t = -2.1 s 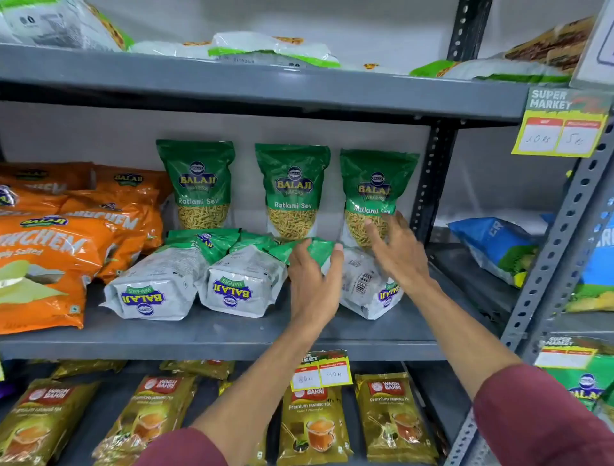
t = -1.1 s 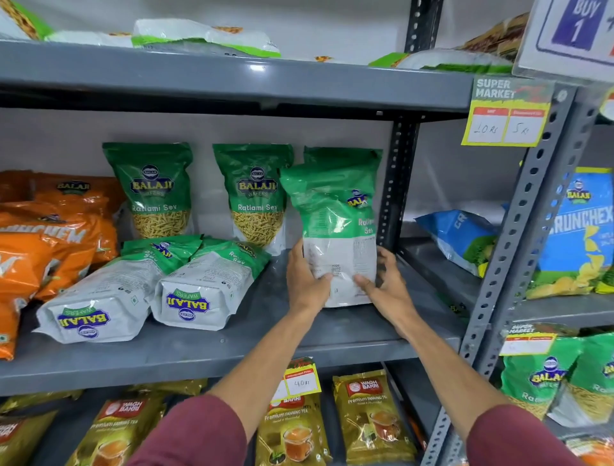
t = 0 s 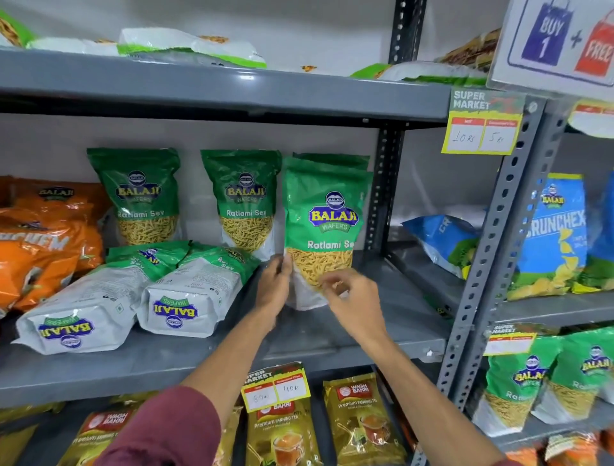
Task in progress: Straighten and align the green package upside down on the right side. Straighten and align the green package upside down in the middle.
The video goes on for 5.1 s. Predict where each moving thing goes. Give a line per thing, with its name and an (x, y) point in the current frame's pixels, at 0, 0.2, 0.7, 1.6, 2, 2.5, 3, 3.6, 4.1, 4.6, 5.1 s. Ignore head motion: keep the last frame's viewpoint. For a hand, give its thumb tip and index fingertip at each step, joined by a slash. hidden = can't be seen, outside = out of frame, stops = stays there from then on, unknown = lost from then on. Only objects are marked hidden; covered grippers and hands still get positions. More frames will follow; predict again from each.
green Balaji Ratlami Sev pouch: (324, 232) (331, 232) (347, 235) (363, 240) stops
green Balaji Ratlami Sev pouch: (197, 289) (197, 289) (197, 289) (197, 289) (195, 290) (217, 259) (236, 232) (235, 231) (231, 224) (239, 229) (253, 239)
left hand: (290, 256)/(295, 261) (291, 252)/(298, 265) (305, 266)/(313, 276) (200, 249)/(204, 239) (178, 279)/(169, 277) (202, 291)/(190, 268) (222, 289)/(209, 257) (221, 275)/(219, 259) (206, 263)/(208, 262) (195, 279)/(204, 268) (206, 293)/(211, 290)
right hand: (329, 285)/(326, 272) (346, 277)/(360, 260) (366, 281)/(366, 270) (261, 274)/(262, 261) (202, 280)/(224, 285) (223, 301)/(255, 261) (236, 296)/(270, 252) (227, 298)/(260, 270) (202, 314)/(192, 295) (242, 279)/(258, 273) (259, 290)/(273, 284)

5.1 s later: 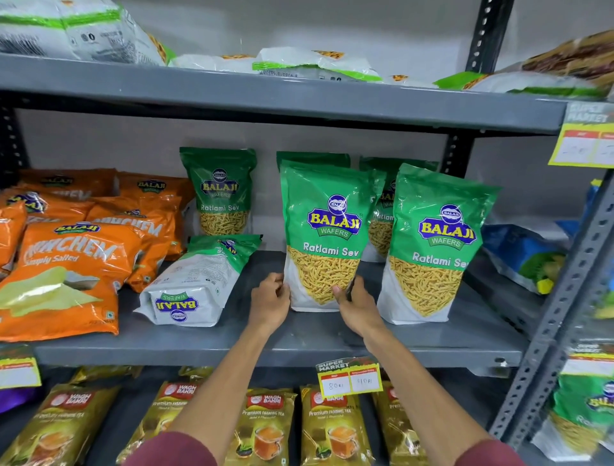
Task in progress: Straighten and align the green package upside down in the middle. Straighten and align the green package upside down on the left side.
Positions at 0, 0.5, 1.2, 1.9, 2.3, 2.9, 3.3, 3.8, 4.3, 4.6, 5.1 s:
green Balaji Ratlami Sev pouch: (198, 281) (198, 281) (201, 279) (217, 238) (217, 223) (204, 219) (214, 223) (218, 223) (210, 231) (201, 236) (192, 238)
left hand: (282, 284)/(285, 282) (284, 286)/(282, 274) (195, 249)/(192, 240) (196, 259)/(182, 237) (203, 264)/(184, 234) (185, 246)/(188, 247) (179, 253)/(181, 246) (181, 259)/(191, 255) (170, 273)/(182, 270) (158, 284)/(170, 281) (218, 285)/(209, 261)
right hand: (333, 286)/(343, 282) (329, 286)/(360, 264) (231, 276)/(247, 245) (217, 280)/(239, 251) (226, 278)/(243, 238) (186, 294)/(188, 258) (233, 267)/(247, 242) (233, 272)/(242, 257) (226, 284)/(237, 265) (220, 293)/(233, 271) (276, 279)/(288, 258)

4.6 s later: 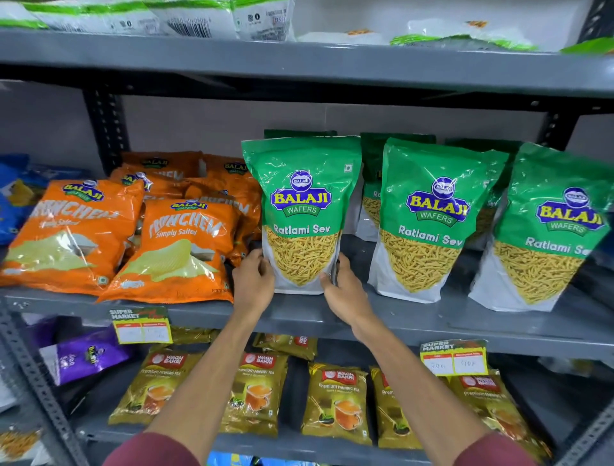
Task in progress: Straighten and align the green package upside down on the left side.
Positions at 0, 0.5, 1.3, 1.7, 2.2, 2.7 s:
left hand: (263, 259)/(270, 256) (337, 261)/(327, 238) (410, 269)/(381, 247) (446, 272)/(420, 248) (522, 277)/(478, 245) (517, 285)/(487, 265)
right hand: (322, 270)/(330, 250) (390, 258)/(402, 238) (454, 255)/(438, 256) (501, 257)/(492, 248) (583, 255)/(598, 255) (567, 271)/(557, 269)

